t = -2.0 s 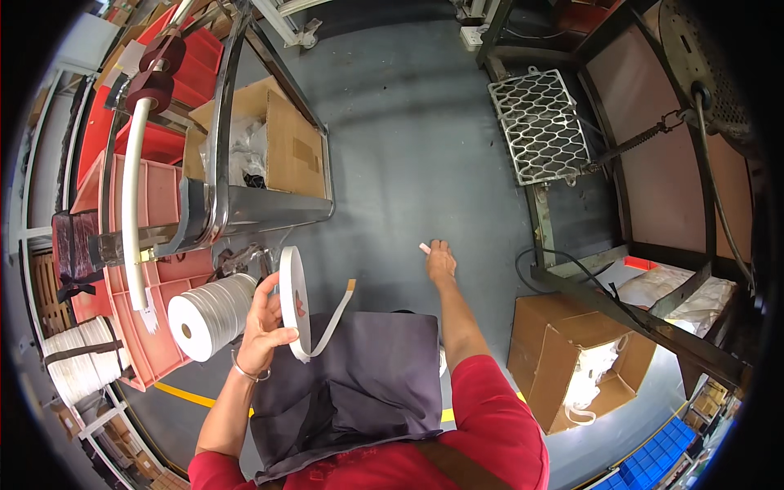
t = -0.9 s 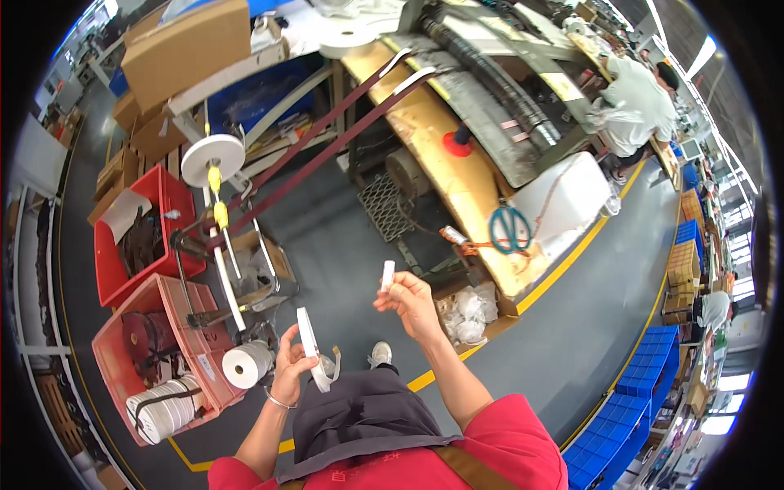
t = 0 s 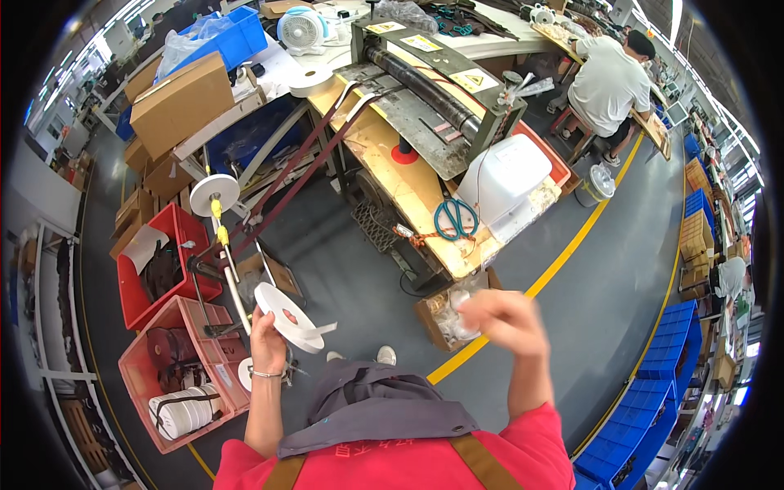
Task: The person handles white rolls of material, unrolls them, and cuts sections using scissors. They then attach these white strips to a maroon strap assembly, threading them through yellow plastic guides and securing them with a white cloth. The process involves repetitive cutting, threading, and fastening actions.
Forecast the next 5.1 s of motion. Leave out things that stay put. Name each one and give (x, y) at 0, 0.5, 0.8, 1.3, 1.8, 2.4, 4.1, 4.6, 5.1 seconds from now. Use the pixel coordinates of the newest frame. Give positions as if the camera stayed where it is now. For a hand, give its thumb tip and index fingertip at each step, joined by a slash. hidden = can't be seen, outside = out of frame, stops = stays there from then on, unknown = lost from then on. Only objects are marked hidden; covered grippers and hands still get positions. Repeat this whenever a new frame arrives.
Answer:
white tape roll: (288, 316) (296, 279) (280, 234) (259, 221) (271, 240) (259, 296) (247, 253) (235, 205) (222, 181)
left hand: (274, 311)/(274, 294) (271, 273)/(282, 259) (249, 234)/(268, 219) (219, 244)/(243, 201) (244, 269)/(252, 263) (268, 294)/(265, 292) (234, 249)/(248, 246) (229, 184)/(233, 184) (312, 139)/(316, 138)
right hand: (492, 329)/(483, 332) outside outside/(484, 483) (297, 203)/(296, 190) (287, 223)/(282, 224) (258, 285)/(240, 280) (283, 228)/(281, 232) (297, 171)/(294, 175) (317, 177)/(313, 177)

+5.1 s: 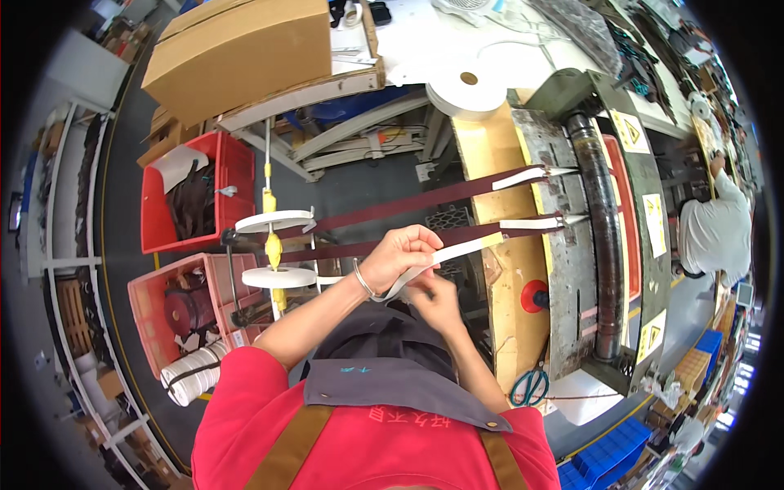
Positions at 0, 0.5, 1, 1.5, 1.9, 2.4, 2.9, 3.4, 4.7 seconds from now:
white tape roll: (278, 278) (265, 269) (268, 272) hidden hidden hidden (284, 288) (290, 290) (305, 300)
white tape roll: (273, 222) (272, 222) (269, 220) (286, 233) (304, 244) (307, 253) (306, 251) (306, 252) (317, 263)
teal-handled scissors: (532, 383) (532, 383) (532, 383) (532, 383) (532, 383) (532, 383) (530, 381) (515, 399) (514, 386)
left hand: (433, 257)/(438, 248) (380, 306)/(390, 284) (372, 274)/(377, 275) (432, 248)/(431, 250) (465, 284)/(461, 285) (486, 304)/(482, 303) (490, 312)/(485, 311) stops
right hand: (415, 287)/(410, 281) (308, 223)/(326, 213) (370, 210)/(363, 214) (471, 246)/(462, 237) (506, 287)/(498, 280) (525, 323)/(519, 319) (521, 388)/(528, 384) (506, 406)/(516, 386) (508, 384)/(522, 378)

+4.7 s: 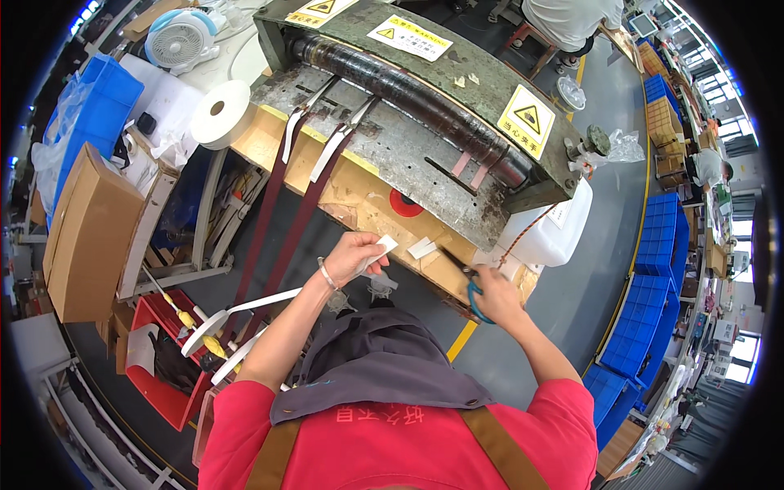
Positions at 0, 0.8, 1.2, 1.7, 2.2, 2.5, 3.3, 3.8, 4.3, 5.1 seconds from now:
white tape roll: (233, 363) (219, 368) (217, 373) (216, 373) (205, 374) (213, 371) (206, 393) (198, 381) (190, 368) (197, 373)
white tape roll: (205, 333) (198, 333) (200, 333) (201, 332) (186, 339) (187, 341) (188, 351) (183, 349) (176, 337) (172, 340)
teal-handled scissors: (472, 284) (495, 275) stops
left hand: (381, 247)/(384, 251) (304, 235)/(305, 233) (286, 230)/(286, 226) (292, 226)/(297, 219) (289, 230)/(289, 225) (276, 242)/(271, 240) (215, 284)/(204, 259) (215, 265)/(214, 262) (217, 274)/(224, 268) (240, 284)/(248, 282)
right hand: (470, 286)/(479, 270) (423, 258)/(421, 241) (517, 275)/(524, 265) (575, 273)/(576, 266) (306, 230)/(305, 233) (283, 231)/(281, 236) (287, 222)/(289, 223) (301, 239)/(294, 239) (270, 240)/(256, 240) (225, 224)/(238, 227)

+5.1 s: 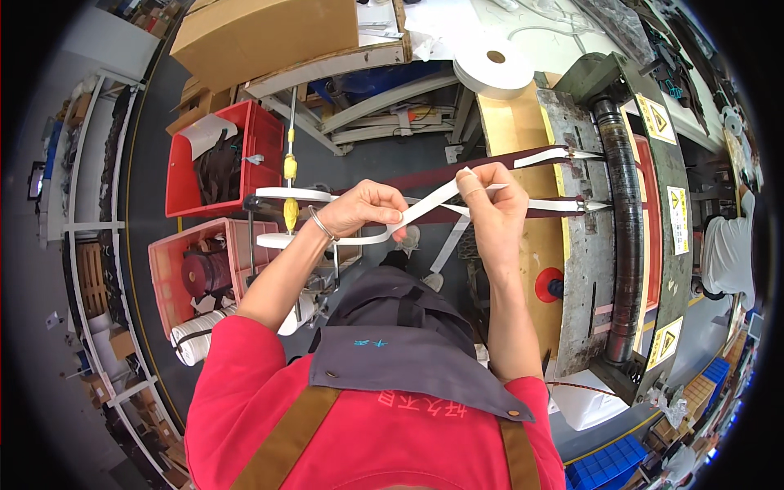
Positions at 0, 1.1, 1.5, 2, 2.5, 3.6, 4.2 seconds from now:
white tape roll: (278, 241) (264, 249) (258, 250) (257, 253) (284, 241) hidden hidden
white tape roll: (292, 195) (277, 194) (265, 195) (262, 195) (290, 194) (295, 187) (298, 185)
left hand: (400, 215)/(405, 219) (316, 168)/(349, 157) (288, 146)/(309, 119) (288, 128)/(329, 110) (419, 170)/(422, 176) (494, 148)/(491, 152) (496, 157)/(493, 160)
right hand: (462, 172)/(465, 186) (389, 219)/(377, 206) (354, 239)/(351, 246) (353, 230)/(355, 227) (479, 177)/(454, 171) (519, 172)/(520, 172) (529, 163)/(524, 164)

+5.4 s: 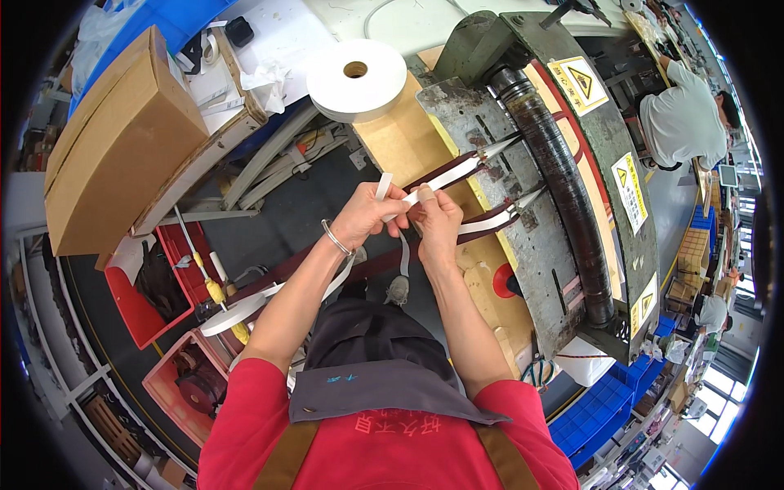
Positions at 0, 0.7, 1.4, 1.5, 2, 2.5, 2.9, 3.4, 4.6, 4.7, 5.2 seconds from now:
white tape roll: hidden (257, 356) (249, 365) (251, 370) (251, 411) (273, 406) (265, 377) (258, 366) (259, 373) stops
left hand: (405, 202)/(406, 206) (397, 235)/(395, 240) (286, 288)/(258, 267) (303, 295)/(286, 266) (352, 287)/(343, 245) (402, 332)/(405, 323) (392, 278)/(397, 275) (442, 222)/(442, 221) (431, 254)/(440, 250) stops
right hand: (425, 186)/(417, 194) (430, 175)/(420, 186) (425, 173)/(419, 165) (418, 182)/(411, 174) (369, 306)/(390, 297) (433, 308)/(428, 307) (452, 248)/(453, 235) (453, 229)/(448, 227) (467, 237)/(464, 239) stops

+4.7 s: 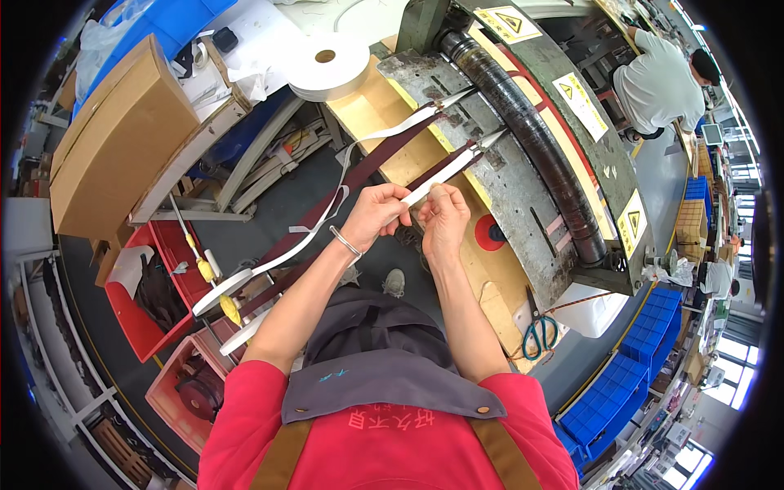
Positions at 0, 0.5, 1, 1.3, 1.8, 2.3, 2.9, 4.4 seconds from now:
left hand: (404, 204)/(414, 201) (405, 204)/(413, 200) (418, 185)/(420, 193) (412, 187)/(414, 192) (408, 199)/(410, 200) (336, 274)/(342, 275) (300, 277)/(305, 273) (287, 299)/(290, 304)
right hand: (438, 184)/(435, 188) (434, 186)/(431, 186) (432, 186)/(433, 186) (427, 187)/(426, 188) (417, 186)/(412, 192) (427, 183)/(420, 190) (450, 173)/(432, 157) (331, 209)/(322, 200)

